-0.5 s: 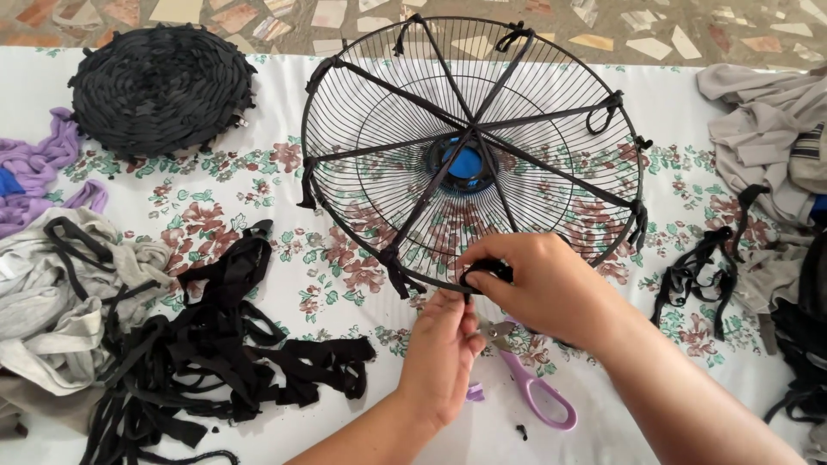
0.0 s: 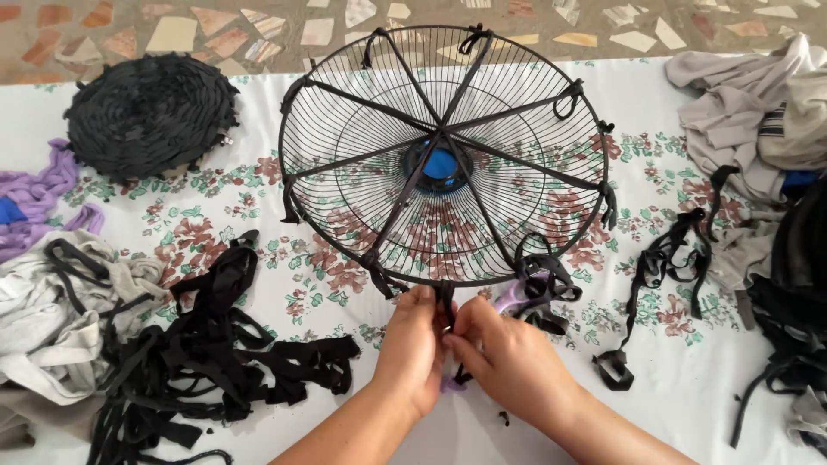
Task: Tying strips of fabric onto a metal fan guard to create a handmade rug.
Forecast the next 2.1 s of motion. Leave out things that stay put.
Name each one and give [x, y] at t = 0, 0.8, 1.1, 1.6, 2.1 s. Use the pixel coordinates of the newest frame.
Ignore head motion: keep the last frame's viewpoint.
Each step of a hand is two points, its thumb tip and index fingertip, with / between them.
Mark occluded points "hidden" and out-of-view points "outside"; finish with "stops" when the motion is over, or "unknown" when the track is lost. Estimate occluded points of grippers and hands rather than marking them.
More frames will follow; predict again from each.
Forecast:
round black wire fan guard: [443, 156] [441, 161] [437, 162] [438, 163] [435, 171]
black fabric strip: [447, 310] [467, 345] [455, 321] [461, 318] [441, 332]
left hand: [424, 292]/[438, 294] [448, 312]/[457, 325] [445, 317]/[457, 310] [456, 328]/[452, 326] [443, 319]/[436, 310]
right hand: [454, 343]/[465, 326] [467, 297]/[453, 304] [466, 339]/[471, 331] [462, 311]/[457, 285] [466, 331]/[464, 318]

